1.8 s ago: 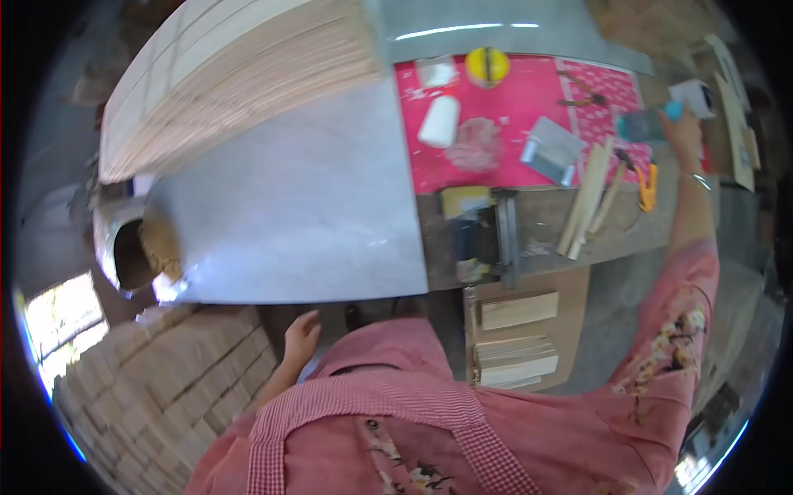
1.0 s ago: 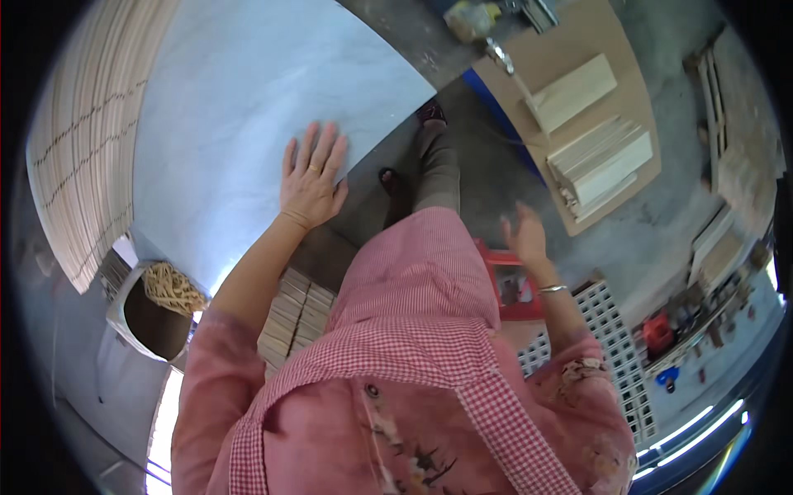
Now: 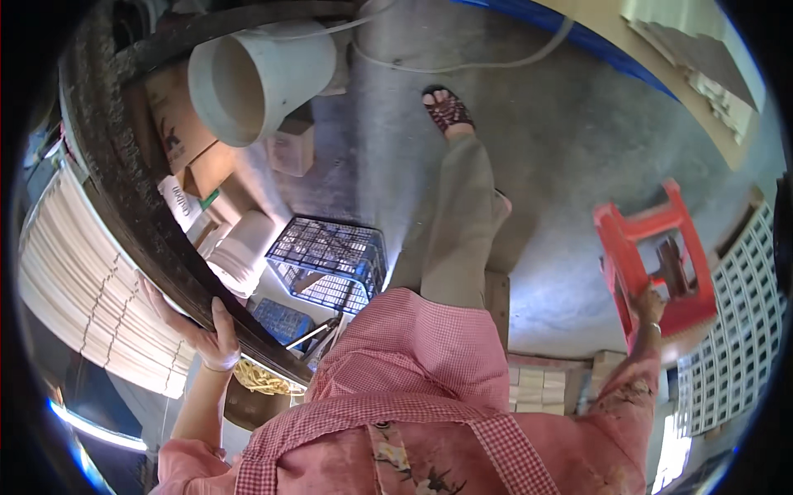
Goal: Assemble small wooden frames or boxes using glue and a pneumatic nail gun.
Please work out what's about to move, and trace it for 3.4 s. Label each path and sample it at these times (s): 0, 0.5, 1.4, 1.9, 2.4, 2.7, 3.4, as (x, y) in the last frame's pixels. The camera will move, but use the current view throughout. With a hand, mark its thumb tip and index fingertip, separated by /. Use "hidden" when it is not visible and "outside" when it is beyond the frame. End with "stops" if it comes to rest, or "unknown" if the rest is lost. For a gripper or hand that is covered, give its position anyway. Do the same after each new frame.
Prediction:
red plastic stool: (657, 272) (620, 253) hidden hidden hidden hidden hidden
left hand: (212, 305)/(150, 281) (238, 303)/(166, 287) (222, 317)/(167, 290) (221, 299)/(164, 264) (236, 332)/(221, 327) stops
right hand: (631, 293)/(652, 281) (583, 262)/(597, 247) (487, 194)/(498, 186) (374, 118)/(390, 124) unknown

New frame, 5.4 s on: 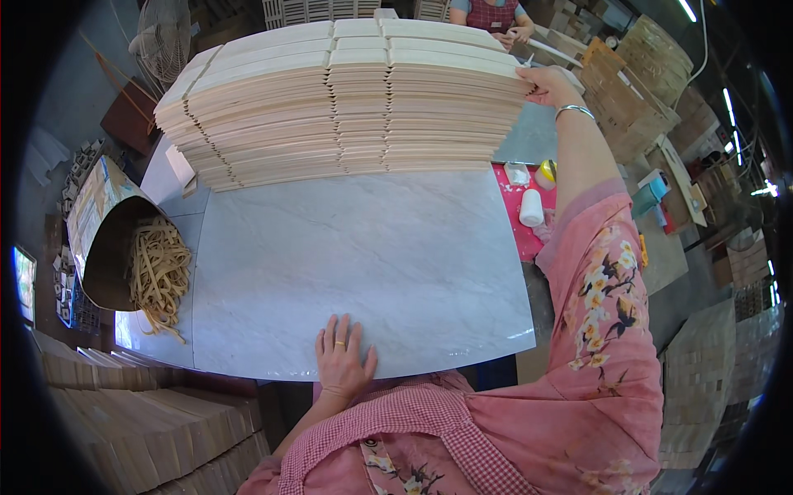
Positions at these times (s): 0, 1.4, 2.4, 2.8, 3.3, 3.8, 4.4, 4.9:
grooved wooden slat: hidden (379, 63) (365, 216) (366, 210) (368, 215) (355, 218) (362, 240) (368, 282)
right hand: (523, 64)/(533, 79) (544, 88)/(538, 104) (537, 230)/(547, 223) (553, 295)/(566, 289) (547, 267)/(557, 252) (472, 220)/(460, 199) (476, 246)/(468, 221) (485, 285)/(479, 259)

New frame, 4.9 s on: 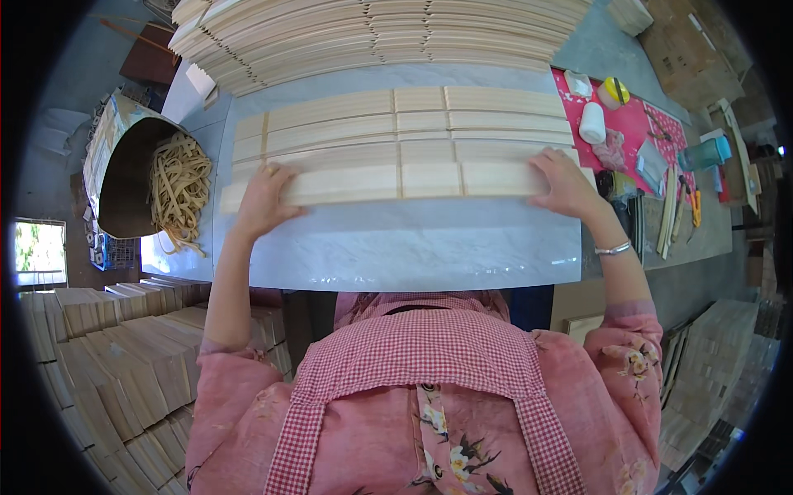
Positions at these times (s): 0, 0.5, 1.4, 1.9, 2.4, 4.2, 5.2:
grooved wooden slat: (404, 181) (408, 222) (407, 209) stops
grooved wooden slat: (404, 153) (404, 183) stops
grooved wooden slat: (403, 137) (403, 137) (403, 137) (403, 137) (403, 137) (389, 166) (406, 154)
grooved wooden slat: (401, 121) (401, 121) (401, 121) (399, 119) (399, 121) (387, 150) (401, 128)
left hand: (301, 213)/(298, 177) (302, 243)/(291, 215) (251, 218)/(231, 206) (307, 154)/(309, 124) (309, 152)/(310, 117) (301, 208)/(307, 183) (302, 132)/(295, 128)
right hand: (535, 199)/(532, 169) (537, 233)/(540, 206) (575, 190)/(581, 175) (504, 127)/(495, 106) (499, 128)/(492, 110) (468, 173)/(457, 147) (510, 113)/(516, 109)

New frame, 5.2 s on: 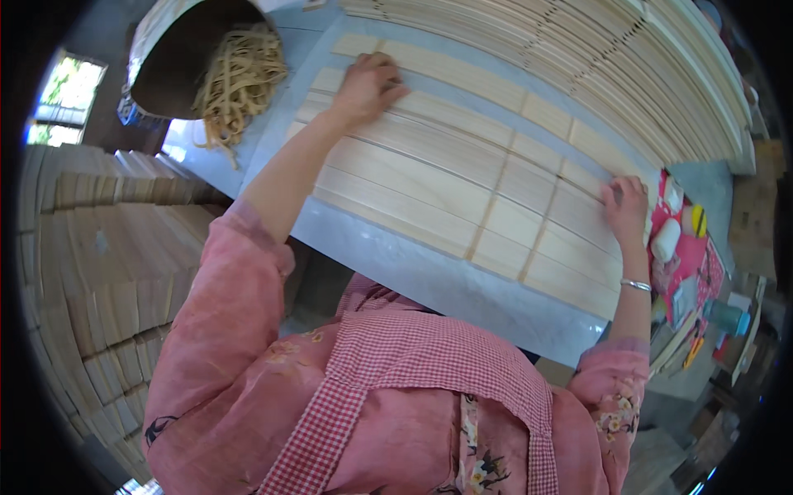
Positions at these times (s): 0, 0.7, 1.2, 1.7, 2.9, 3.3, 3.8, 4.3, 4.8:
grooved wooden slat: (477, 207) (477, 207) (477, 207) (477, 207) (494, 192) (492, 193) (518, 204) stops
grooved wooden slat: (492, 172) (492, 172) (492, 172) (492, 172) (503, 155) (505, 158) (528, 166) stops
grooved wooden slat: (504, 139) (506, 135) (506, 135) (515, 130) (531, 132) stops
left hand: (405, 89)/(398, 80) (423, 248)/(444, 180) (426, 224)/(447, 157) (346, 66)/(327, 49) (326, 86)/(318, 71) (326, 86)/(317, 71) (425, 192)/(442, 147) (458, 230)/(482, 193) (452, 232)/(474, 192)
right hand: (608, 187)/(614, 187) (548, 125)/(555, 107) (550, 123)/(551, 114) (642, 212)/(649, 206) (631, 237)/(645, 236) (630, 237)/(639, 237) (627, 325)/(642, 319) (619, 288)/(628, 284) (625, 329)/(642, 326)

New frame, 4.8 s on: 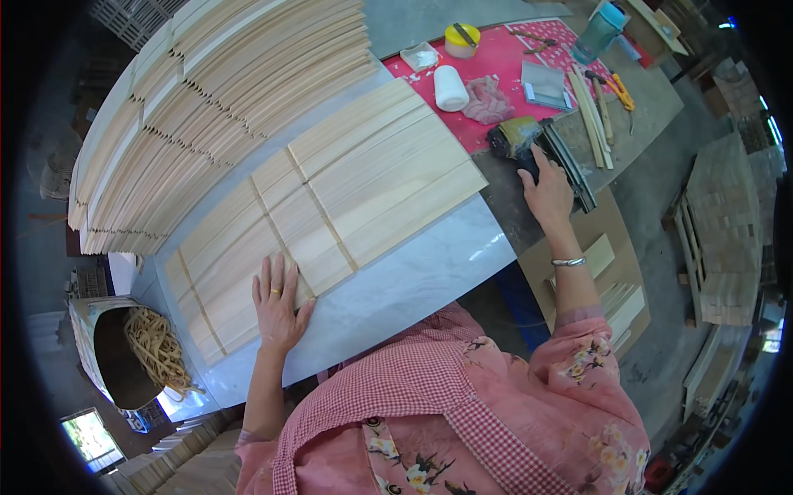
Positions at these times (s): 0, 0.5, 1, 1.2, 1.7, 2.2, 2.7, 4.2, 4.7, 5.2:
pneumatic nail gun: (540, 158) (566, 148) stops
pink rag: (487, 100) (487, 100) (496, 80) (498, 83) (507, 80) (507, 80) (484, 76) (479, 87) hidden hidden
white glue bottle with red nozzle: (450, 88) (450, 88) (450, 88) (450, 88) (472, 74) (419, 149) (371, 158) (399, 153) (501, 92) (465, 81)
right hand: (528, 173)/(538, 152) (492, 115)/(501, 89) (492, 88)/(504, 82) (480, 72)/(497, 63) (472, 75)/(488, 72) (452, 151)/(446, 141) (482, 83)/(483, 77) (467, 95)/(481, 75) (506, 110)/(522, 93) (469, 74)/(481, 79)

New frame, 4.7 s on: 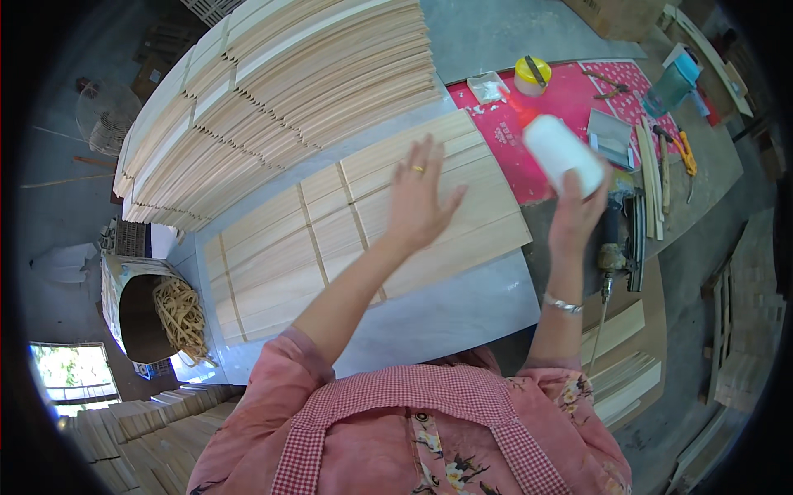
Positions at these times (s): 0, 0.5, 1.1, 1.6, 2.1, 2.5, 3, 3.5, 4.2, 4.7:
white glue bottle with red nozzle: (560, 153) (526, 127) (513, 119) (529, 135) (546, 163) (562, 191) (576, 222) (585, 241) (383, 159) (405, 202)
left hand: (460, 187)/(436, 147) (435, 188)/(409, 151) (435, 189)/(407, 153) (434, 188)/(407, 153) (434, 187)/(405, 151) (433, 186)/(404, 150) (474, 274)/(467, 214) (467, 265)/(459, 210) (359, 313)/(328, 261) (357, 309)/(329, 260)
right hand: (563, 169)/(583, 151) (533, 117)/(545, 123) (520, 110)/(531, 118) (538, 125)/(551, 130) (553, 154)/(563, 157) (569, 183)/(578, 184) (584, 215)/(591, 214) (595, 232)/(595, 236) (380, 150)/(409, 145) (404, 195)/(432, 182)

